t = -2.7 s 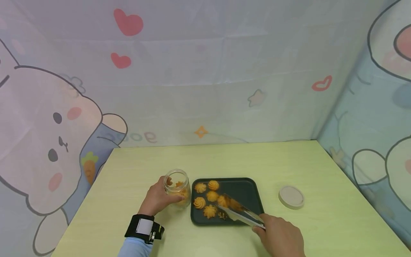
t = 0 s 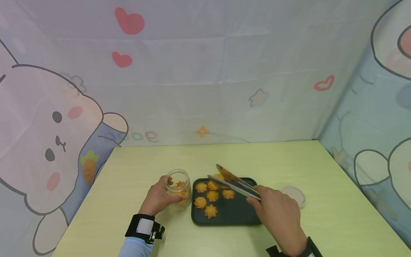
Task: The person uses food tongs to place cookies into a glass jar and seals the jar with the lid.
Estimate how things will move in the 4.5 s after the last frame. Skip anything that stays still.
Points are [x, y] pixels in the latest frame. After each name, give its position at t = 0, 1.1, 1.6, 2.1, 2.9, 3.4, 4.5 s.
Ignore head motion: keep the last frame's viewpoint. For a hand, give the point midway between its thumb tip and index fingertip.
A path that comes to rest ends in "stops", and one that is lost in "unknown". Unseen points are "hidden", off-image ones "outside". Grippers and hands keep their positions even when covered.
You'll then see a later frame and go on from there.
metal food tongs: [236, 184] [200, 174] [197, 175] [206, 173] [227, 178] [236, 185] [242, 195]
orange piped cookie: [219, 178] [184, 170] hidden hidden hidden hidden hidden
right hand: [253, 190] [221, 183] [218, 183] [227, 183] [241, 184] [249, 189] [257, 202]

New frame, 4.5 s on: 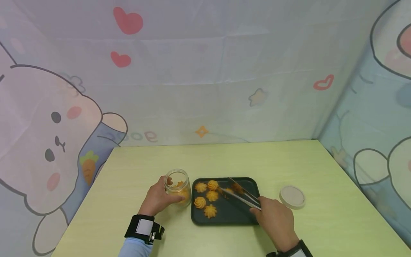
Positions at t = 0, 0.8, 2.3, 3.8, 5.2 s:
metal food tongs: [242, 195] [243, 195] [235, 180] [194, 175] [220, 176]
orange piped cookie: [228, 192] [228, 191] [220, 175] hidden hidden
right hand: [257, 202] [257, 200] [250, 185] [215, 183] [236, 182]

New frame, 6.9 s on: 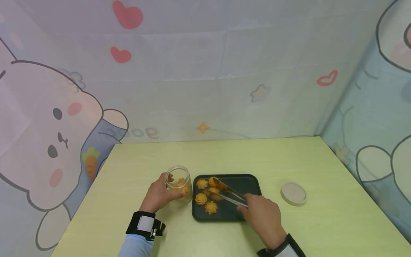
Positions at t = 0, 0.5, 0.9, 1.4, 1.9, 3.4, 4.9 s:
metal food tongs: [229, 194] [229, 195] [234, 194] [245, 192] [246, 193] [238, 176] [209, 168]
orange piped cookie: [215, 191] [214, 191] [218, 190] [231, 187] [231, 187] [223, 172] [179, 182]
right hand: [244, 200] [243, 200] [249, 201] [260, 201] [260, 201] [254, 181] [228, 178]

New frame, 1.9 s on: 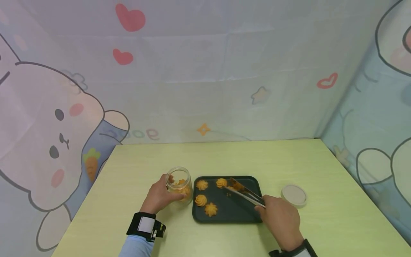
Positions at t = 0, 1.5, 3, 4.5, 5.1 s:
metal food tongs: [246, 194] [239, 177] [210, 169] [234, 183] [235, 186]
orange piped cookie: [231, 188] [223, 173] [179, 184] stops
right hand: [261, 202] [254, 183] [229, 179] [248, 190] [249, 194]

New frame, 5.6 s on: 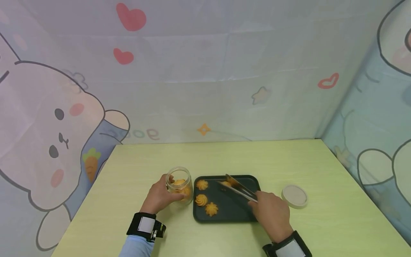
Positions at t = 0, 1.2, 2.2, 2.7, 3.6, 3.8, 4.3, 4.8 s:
metal food tongs: [240, 189] [246, 188] [240, 178] [233, 171] [204, 171] [199, 173] [195, 175] [204, 173]
orange swirl cookie: [227, 183] [234, 182] [224, 173] [218, 166] [187, 168] [183, 170] [178, 183] [178, 183]
right hand: [254, 198] [260, 197] [256, 185] [249, 179] [225, 180] [220, 183] [217, 184] [224, 183]

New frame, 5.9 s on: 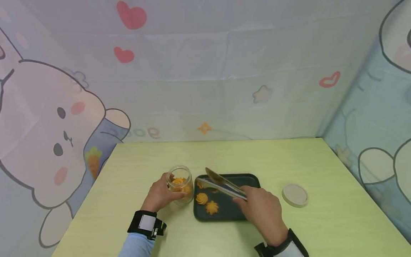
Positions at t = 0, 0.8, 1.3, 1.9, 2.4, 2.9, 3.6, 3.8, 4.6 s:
metal food tongs: [223, 186] [226, 204] [231, 199] [239, 194] [240, 191] [239, 185] [225, 167] [219, 166] [196, 171]
orange star-shaped cookie: [212, 208] [213, 205] [217, 198] [224, 191] [224, 187] [222, 181] [208, 164] [202, 162] [180, 168]
right hand: [240, 190] [243, 206] [249, 204] [254, 201] [255, 198] [254, 190] [243, 176] [237, 175] [218, 180]

